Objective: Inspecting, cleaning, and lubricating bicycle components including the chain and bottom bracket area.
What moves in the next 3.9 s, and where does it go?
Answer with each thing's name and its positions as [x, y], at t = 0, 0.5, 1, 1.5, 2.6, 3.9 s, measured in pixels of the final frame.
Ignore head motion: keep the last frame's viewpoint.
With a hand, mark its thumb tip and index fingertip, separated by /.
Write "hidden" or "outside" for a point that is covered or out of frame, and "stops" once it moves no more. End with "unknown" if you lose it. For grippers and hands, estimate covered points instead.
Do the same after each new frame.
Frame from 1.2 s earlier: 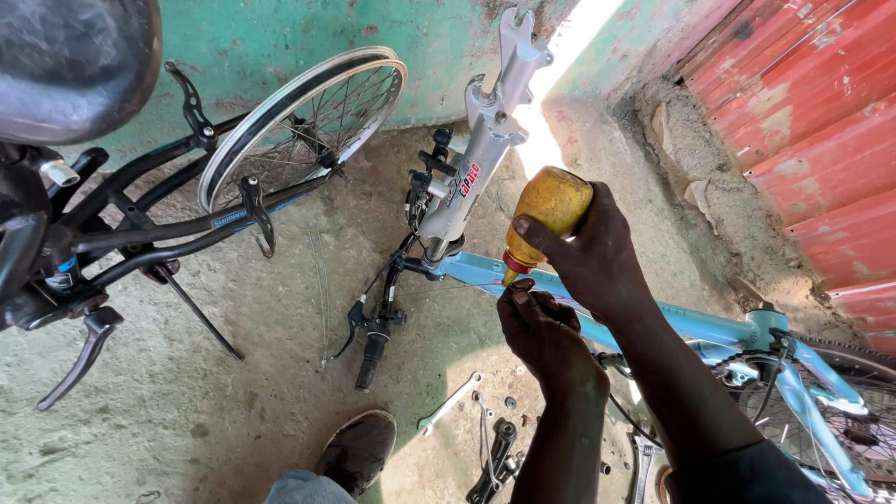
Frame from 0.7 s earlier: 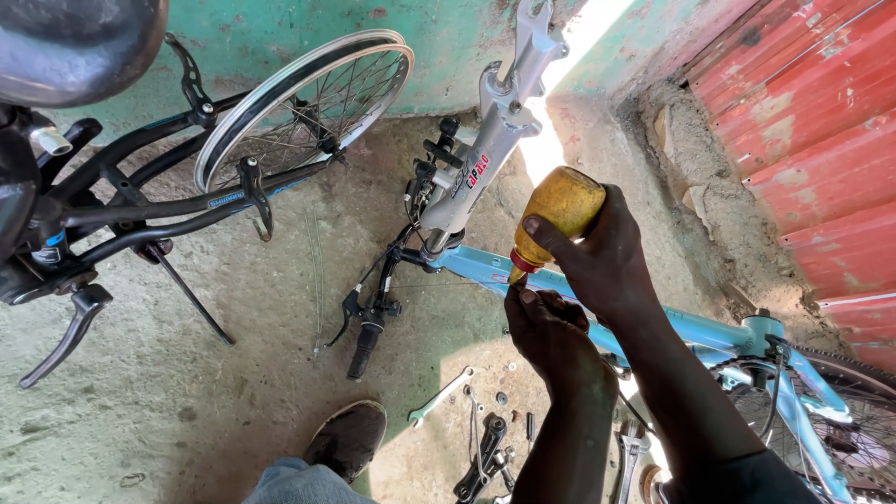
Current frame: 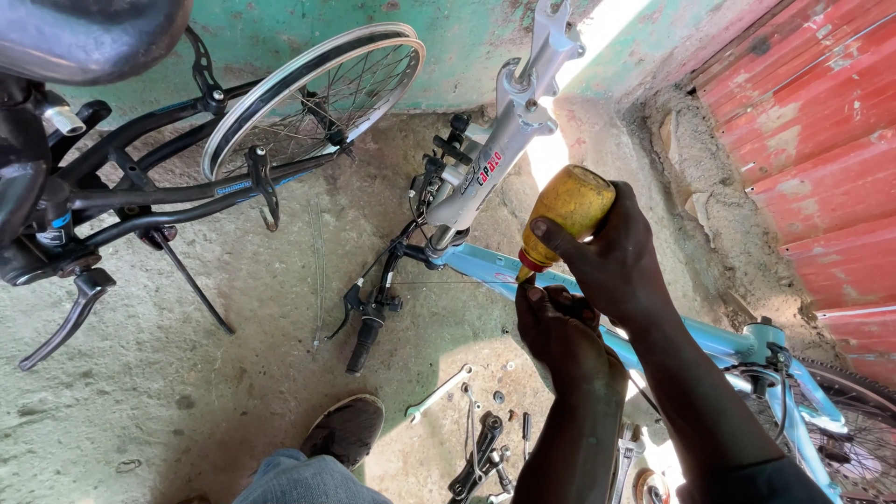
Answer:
yellow oil bottle with red cap: [566, 214] [556, 213] [550, 216] [542, 215] [547, 214] [630, 485]
black bicycle cable with housing: [644, 395] [651, 395] [648, 394] [641, 382] hidden [539, 407]
left hand: [530, 291]/[530, 272] [531, 292]/[535, 279] [529, 290]/[531, 272] [526, 288]/[523, 273] [522, 289]/[506, 264] [517, 256]/[532, 243]
right hand: [527, 222]/[582, 198] [514, 228]/[570, 192] [513, 228]/[566, 194] [504, 229]/[557, 193] [506, 232]/[560, 193] [624, 484]/[615, 477]

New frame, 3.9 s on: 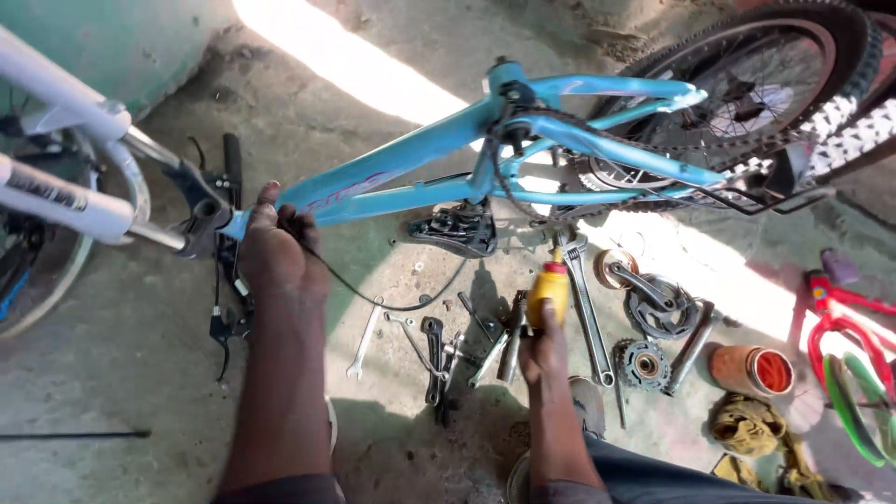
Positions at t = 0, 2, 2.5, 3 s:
yellow oil bottle with red cap: [550, 291] [466, 285] stops
black bicycle cable with housing: [413, 308] [544, 293] [511, 286] [558, 312]
left hand: [263, 214]/[269, 189] [294, 351]/[299, 350] [243, 345]/[244, 336] [348, 325]/[346, 315]
right hand: [548, 293]/[547, 290] [390, 307]/[378, 311] [357, 317]/[345, 312] [400, 305]/[387, 305]

